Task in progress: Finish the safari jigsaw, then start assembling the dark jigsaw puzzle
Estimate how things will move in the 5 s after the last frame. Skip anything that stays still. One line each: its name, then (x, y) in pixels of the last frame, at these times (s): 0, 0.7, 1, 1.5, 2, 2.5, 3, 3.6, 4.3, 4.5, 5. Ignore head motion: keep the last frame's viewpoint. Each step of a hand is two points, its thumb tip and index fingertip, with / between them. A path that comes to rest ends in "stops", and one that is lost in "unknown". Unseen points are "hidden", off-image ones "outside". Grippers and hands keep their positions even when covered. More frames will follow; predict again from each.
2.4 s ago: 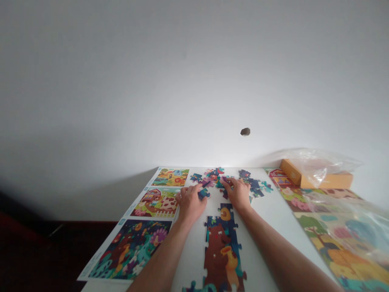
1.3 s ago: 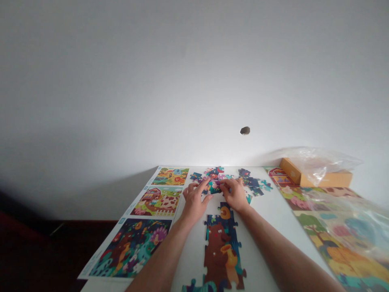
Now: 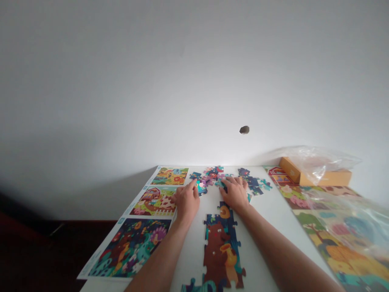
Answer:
dark blue jigsaw piece: (252, 182) (252, 182) (252, 182) (252, 182) (252, 182) (252, 182) (242, 180) (230, 177) (218, 177) stops
teal patterned jigsaw piece: (220, 183) (216, 185) (225, 183) (215, 188) (214, 190) (213, 186) stops
left hand: (195, 189)/(196, 181) (199, 194)/(200, 187) (198, 193)/(199, 187) (204, 196)/(207, 187) (205, 196)/(208, 191) (207, 197)/(208, 191) (207, 197)/(209, 191) stops
right hand: (222, 187)/(220, 182) (218, 190)/(216, 181) (226, 185)/(226, 179) (215, 193)/(214, 182) (215, 196)/(212, 189) (226, 184)/(236, 177) (222, 185)/(229, 177) (221, 183)/(227, 177) (218, 186)/(219, 179) (224, 183)/(227, 179) (232, 186)/(229, 179)

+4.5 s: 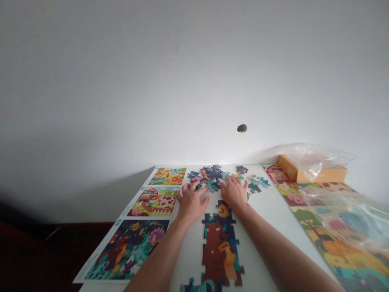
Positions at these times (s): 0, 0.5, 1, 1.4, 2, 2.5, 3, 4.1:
left hand: (206, 198)/(207, 190) (207, 199)/(208, 189) (209, 200)/(211, 189) (208, 198)/(208, 188) (208, 199)/(208, 187) (207, 198)/(207, 187) (207, 198)/(206, 187) (199, 193)/(202, 190)
right hand: (223, 182)/(225, 178) (230, 184)/(227, 178) (219, 186)/(218, 181) (216, 187)/(216, 179) (215, 188)/(214, 181) (219, 189)/(217, 182) (215, 187)/(216, 182) (214, 199)/(208, 184)

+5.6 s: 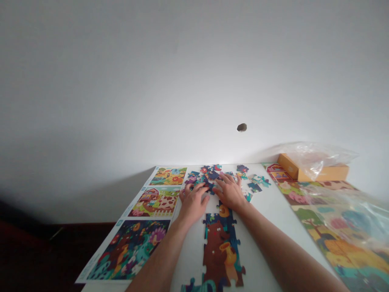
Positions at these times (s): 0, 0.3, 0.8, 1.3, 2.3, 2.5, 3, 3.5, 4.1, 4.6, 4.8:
dark blue jigsaw piece: (213, 175) (213, 175) (213, 175) (221, 177) (211, 184) (211, 184) (212, 181) (211, 184) (209, 185) (211, 190) (211, 193)
right hand: (214, 188)/(214, 182) (218, 185)/(219, 180) (227, 182)/(229, 176) (222, 182)/(221, 172) (218, 192)/(209, 179) (218, 190)/(210, 178) (217, 185)/(214, 173) (217, 186)/(214, 175) (217, 184)/(216, 175) (215, 185)/(214, 180) (214, 186)/(213, 182)

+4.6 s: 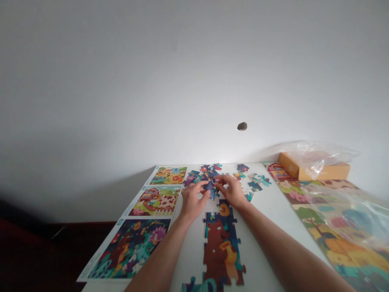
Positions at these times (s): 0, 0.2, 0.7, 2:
dark blue jigsaw piece: (211, 189) (211, 192) (213, 200) (213, 206)
left hand: (208, 191)/(208, 185) (209, 192)/(210, 185) (210, 194)/(212, 193) (210, 195)/(210, 198)

